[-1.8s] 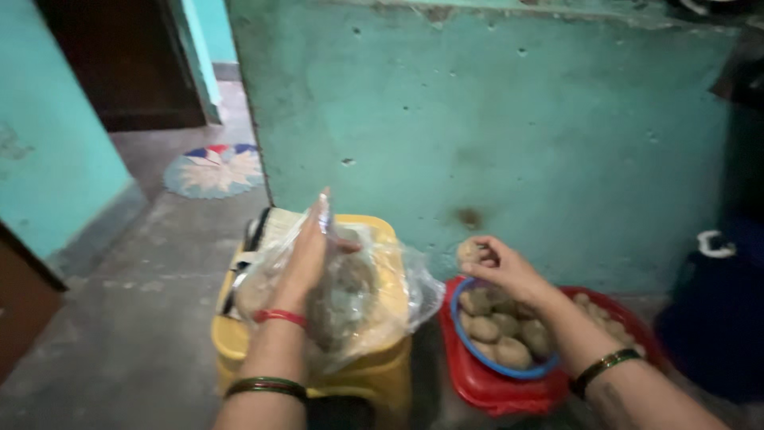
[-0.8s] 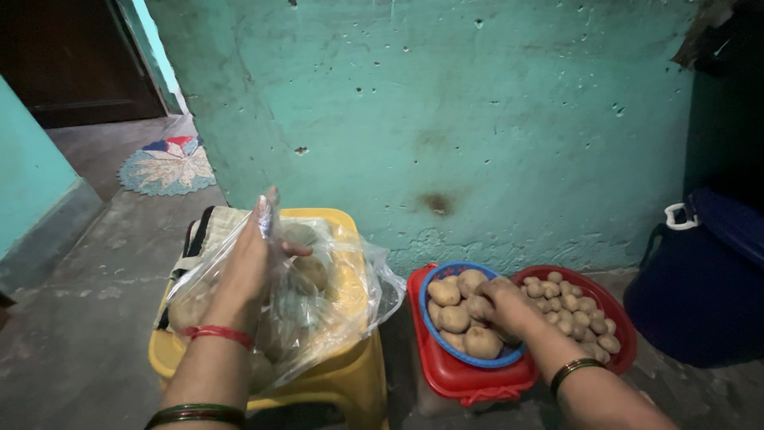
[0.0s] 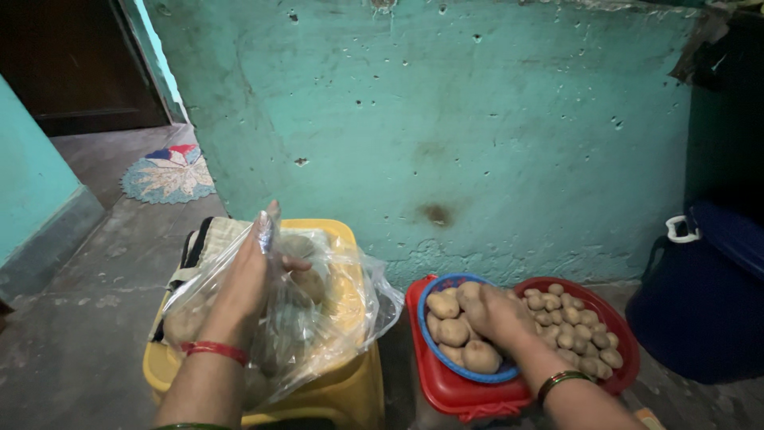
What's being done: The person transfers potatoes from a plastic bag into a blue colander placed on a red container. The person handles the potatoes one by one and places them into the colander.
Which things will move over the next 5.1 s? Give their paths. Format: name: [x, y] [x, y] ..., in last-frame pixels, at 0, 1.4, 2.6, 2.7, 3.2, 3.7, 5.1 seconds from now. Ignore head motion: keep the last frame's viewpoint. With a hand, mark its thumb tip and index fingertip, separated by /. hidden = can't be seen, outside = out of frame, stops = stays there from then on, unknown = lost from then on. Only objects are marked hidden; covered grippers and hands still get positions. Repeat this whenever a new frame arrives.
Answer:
clear plastic bag: [292, 308] [292, 305] [291, 306] [295, 305] [258, 303] [278, 303] [280, 291]
round brown potato: hidden hidden hidden hidden hidden [366, 264] [474, 316]
left hand: [264, 214]/[273, 210] [261, 212]/[274, 209] [250, 216]/[267, 218] [236, 211]/[269, 200] [123, 213]/[197, 183] [186, 209]/[231, 188] [246, 209]/[267, 199]
right hand: [470, 300]/[483, 295] [468, 308]/[467, 286] [481, 262]/[476, 257] [465, 256]/[460, 249] [305, 303]/[287, 266] [369, 278]/[357, 247] [472, 323]/[466, 306]

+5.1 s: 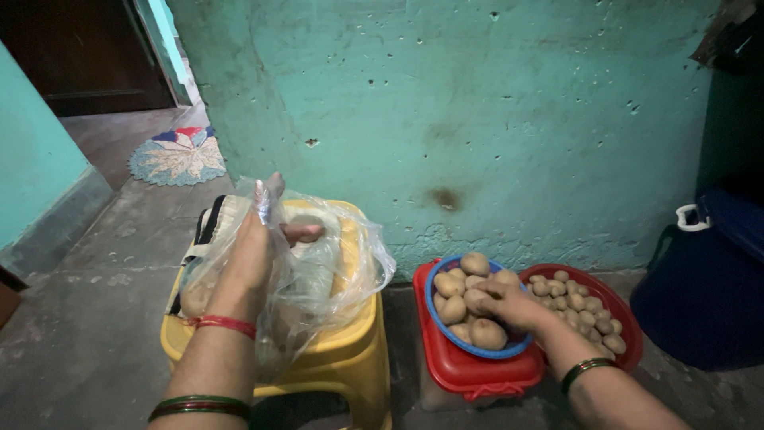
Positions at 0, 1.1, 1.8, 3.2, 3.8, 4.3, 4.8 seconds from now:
clear plastic bag: [292, 269] [295, 269] [294, 274] [281, 277] [289, 282] [300, 290] [301, 287]
round brown potato: [479, 300] [478, 329] [483, 311] hidden hidden [476, 310] [476, 310]
oval brown potato: hidden hidden hidden hidden [352, 266] [545, 293] [509, 301]
left hand: [260, 187]/[279, 178] [259, 187]/[281, 181] [253, 190]/[276, 185] [139, 186]/[200, 162] [235, 198]/[251, 178] [262, 189]/[278, 180] [259, 185]/[276, 179]
right hand: [477, 306]/[471, 290] [484, 331]/[471, 314] [484, 327]/[483, 303] [296, 300]/[287, 287] [350, 283]/[353, 243] [538, 289]/[536, 285] [506, 307]/[505, 284]

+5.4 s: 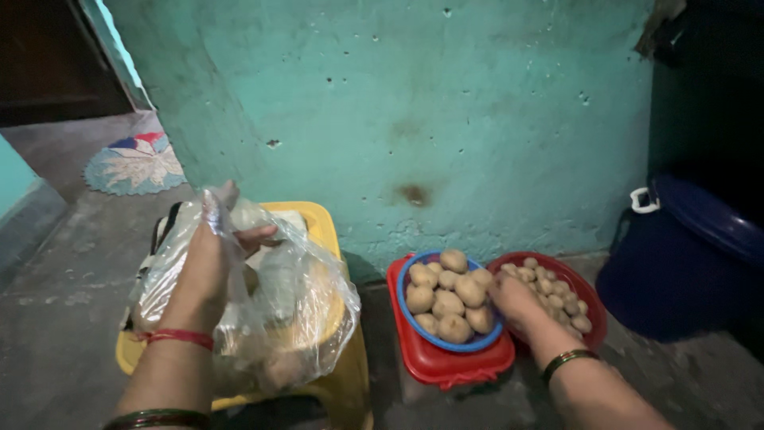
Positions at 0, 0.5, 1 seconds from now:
right hand: [481, 296]/[485, 290] [472, 333]/[488, 303] [486, 324]/[489, 311]

